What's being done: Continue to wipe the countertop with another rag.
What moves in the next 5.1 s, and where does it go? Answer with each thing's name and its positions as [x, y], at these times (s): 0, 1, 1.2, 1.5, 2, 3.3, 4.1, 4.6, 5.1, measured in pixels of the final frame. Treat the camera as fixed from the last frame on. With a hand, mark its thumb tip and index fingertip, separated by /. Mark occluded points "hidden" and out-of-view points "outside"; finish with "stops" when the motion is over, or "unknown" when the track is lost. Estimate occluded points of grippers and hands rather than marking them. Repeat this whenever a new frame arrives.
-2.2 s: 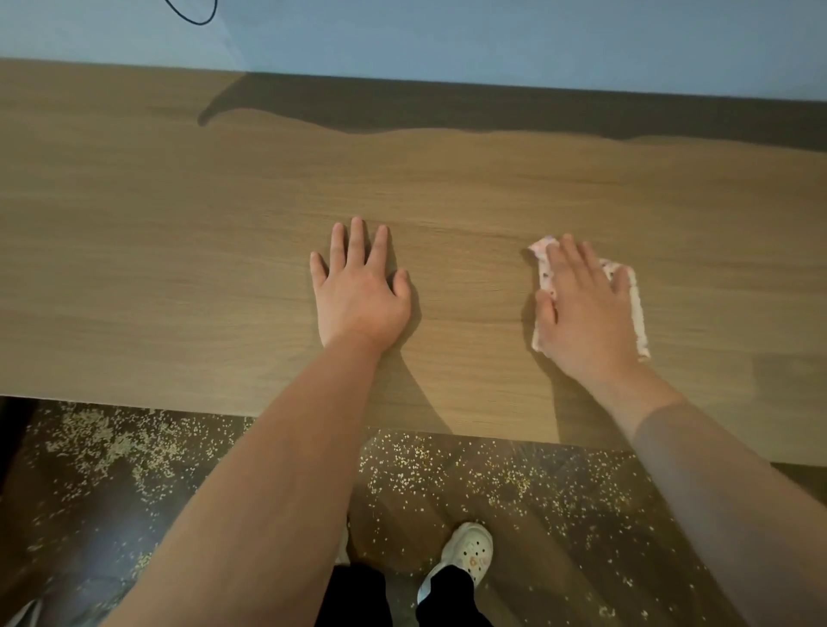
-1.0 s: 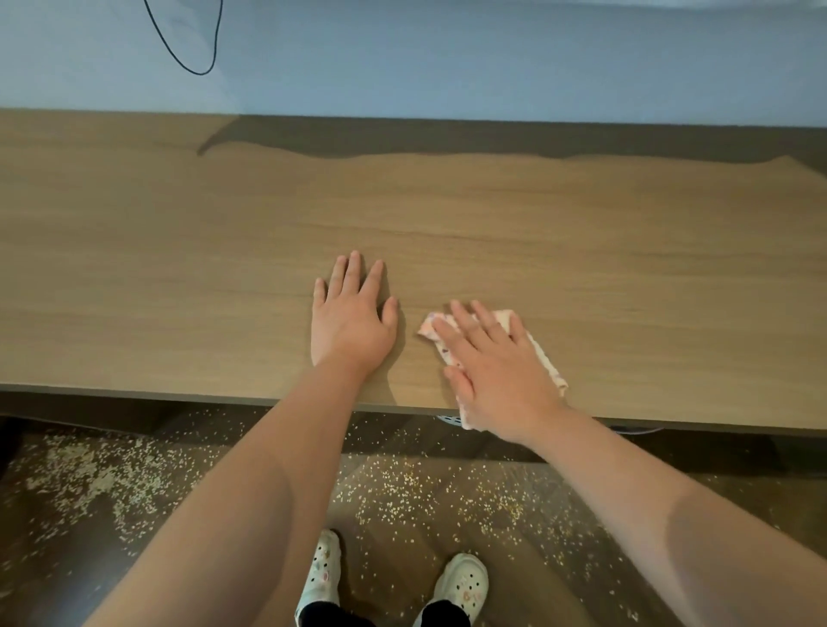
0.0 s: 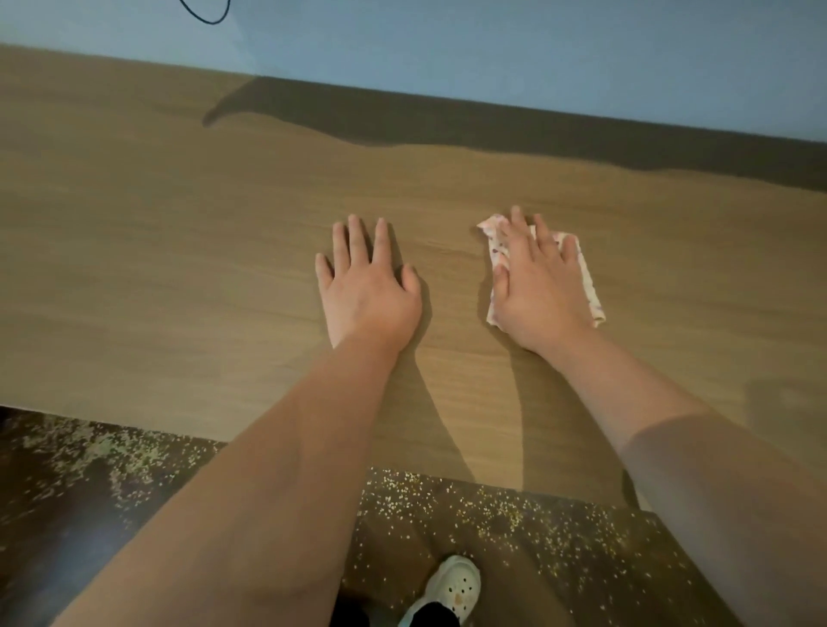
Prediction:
white rag with pink dots: [540, 274] [503, 243] [534, 273] [498, 243] [547, 244] [610, 286] [747, 372] [803, 371] [757, 320]
left hand: [402, 261]/[376, 214] [402, 262]/[376, 217] [401, 261]/[375, 215] [401, 262]/[375, 216] [402, 262]/[376, 215] [402, 265]/[374, 219] [540, 281]/[522, 236] [591, 287]/[556, 238] [592, 288]/[557, 238]
right hand: [501, 265]/[503, 222] [462, 240]/[462, 197] [491, 271]/[488, 227] [459, 238]/[464, 195] [513, 230]/[531, 191] [579, 264]/[614, 235] [704, 376]/[663, 334] [755, 365]/[734, 311] [719, 321]/[703, 287]

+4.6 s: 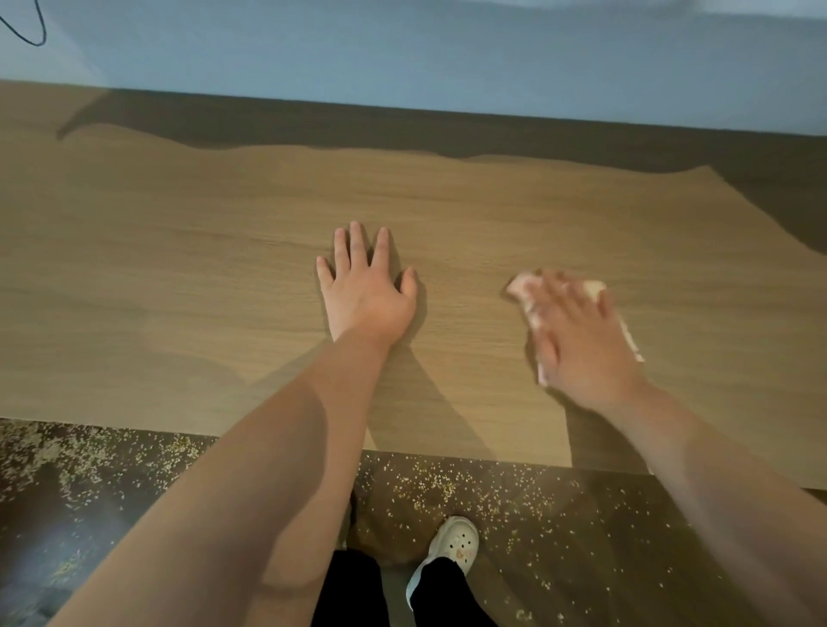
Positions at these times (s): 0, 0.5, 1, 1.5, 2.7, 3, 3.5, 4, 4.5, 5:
white rag with pink dots: [576, 328] [548, 287] [447, 166] [542, 203] [513, 317] [520, 272] [534, 340] [526, 378] [520, 387] [515, 362]
left hand: [405, 267]/[378, 225] [406, 267]/[379, 225] [408, 266]/[380, 223] [406, 267]/[379, 224] [405, 268]/[378, 225] [406, 267]/[379, 225] [387, 300]/[391, 253] [398, 370]/[380, 313] stops
right hand: [539, 326]/[529, 280] [514, 290]/[514, 261] [418, 167]/[419, 135] [511, 198]/[525, 163] [475, 329]/[468, 284] [480, 268]/[488, 226] [501, 322]/[525, 282] [490, 359]/[514, 316] [488, 370]/[510, 326] [483, 348]/[509, 303]

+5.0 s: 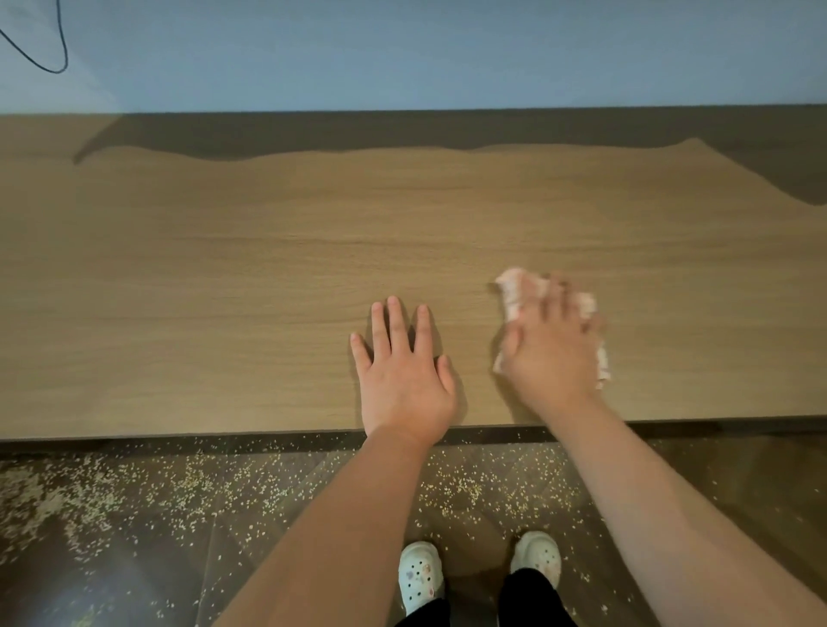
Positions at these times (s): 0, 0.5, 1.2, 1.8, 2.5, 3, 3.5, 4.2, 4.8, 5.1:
white rag with pink dots: [552, 330] [576, 346] [746, 262] [691, 177] [606, 156] [661, 180] [672, 231] [665, 264] [712, 238] [707, 197]
left hand: [442, 350]/[418, 297] [435, 345]/[411, 296] [558, 246]/[533, 212] [561, 252]/[528, 216] stops
right hand: [520, 319]/[538, 275] [541, 343]/[534, 295] [717, 265]/[692, 226] [660, 176]/[659, 145] [578, 155]/[568, 123] [635, 177]/[629, 144] [641, 230]/[630, 191] [662, 282]/[639, 247] [732, 165]/[719, 141] [670, 188]/[673, 154]

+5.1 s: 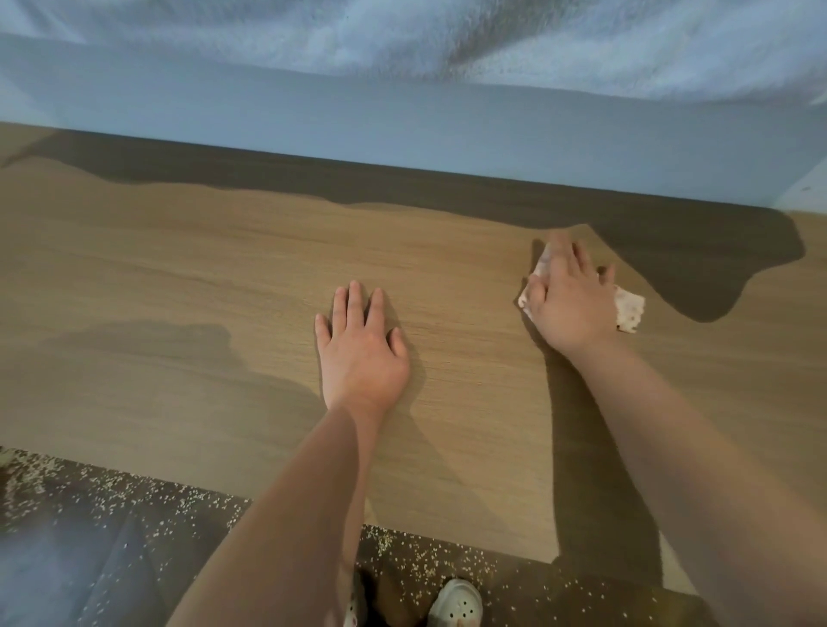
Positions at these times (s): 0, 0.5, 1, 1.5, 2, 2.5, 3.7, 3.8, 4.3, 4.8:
white rag with pink dots: [575, 291] [589, 357] [566, 412] [725, 455] [749, 367] [756, 251] [755, 454] [741, 508] outside outside
left hand: [390, 323]/[372, 282] [392, 325]/[372, 283] [390, 323]/[372, 285] [589, 341]/[571, 293] [621, 334]/[593, 288] [622, 334]/[593, 289] [615, 336]/[591, 290] [615, 334]/[592, 289] [785, 385]/[756, 334] outside
right hand: [532, 275]/[551, 238] [552, 333]/[585, 303] [527, 397]/[551, 351] [675, 451]/[672, 391] [705, 369]/[699, 321] [718, 238]/[734, 209] [708, 447]/[713, 391] [694, 527]/[674, 457] outside outside

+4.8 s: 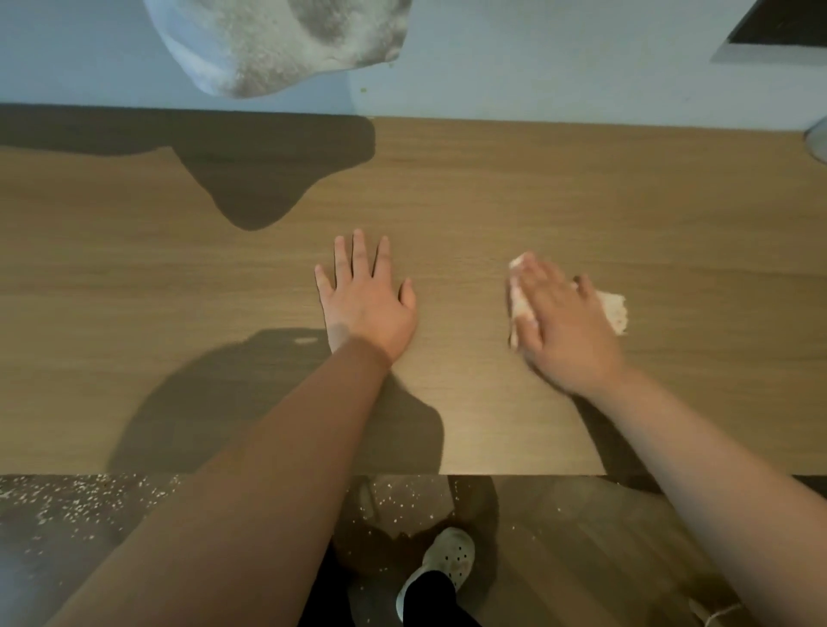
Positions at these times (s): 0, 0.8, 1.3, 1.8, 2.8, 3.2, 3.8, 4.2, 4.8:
white rag with pink dots: [561, 305] [452, 168] [500, 271] [491, 353] [675, 372] [750, 380] [679, 240] [641, 182] [733, 270]
left hand: [404, 275]/[379, 231] [405, 274]/[378, 229] [403, 276]/[378, 230] [403, 277]/[379, 230] [559, 301]/[538, 256] [614, 280]/[594, 239] [590, 256]/[559, 215] stops
right hand: [521, 309]/[520, 262] [416, 170]/[416, 135] [463, 281]/[461, 237] [447, 365]/[450, 313] [642, 386]/[616, 332] [706, 385]/[693, 329] [645, 245]/[636, 204] [613, 181]/[611, 146] [700, 281]/[683, 236]

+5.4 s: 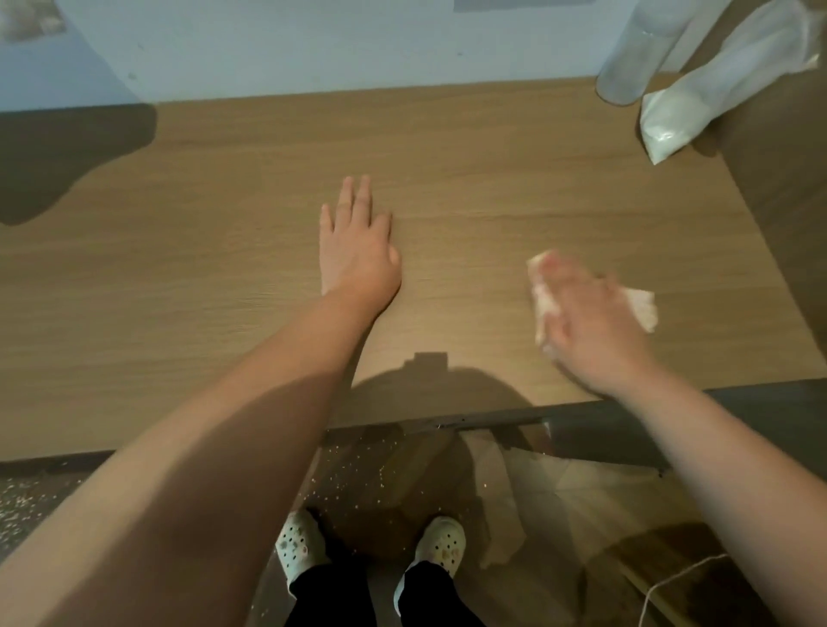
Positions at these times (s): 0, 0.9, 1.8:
white rag with pink dots: [585, 304] [633, 202] [772, 338]
left hand: [386, 234]/[381, 204] [515, 253]/[495, 207] [472, 266]/[472, 220]
right hand: [550, 310]/[542, 258] [597, 192]/[609, 158] [735, 314]/[764, 280]

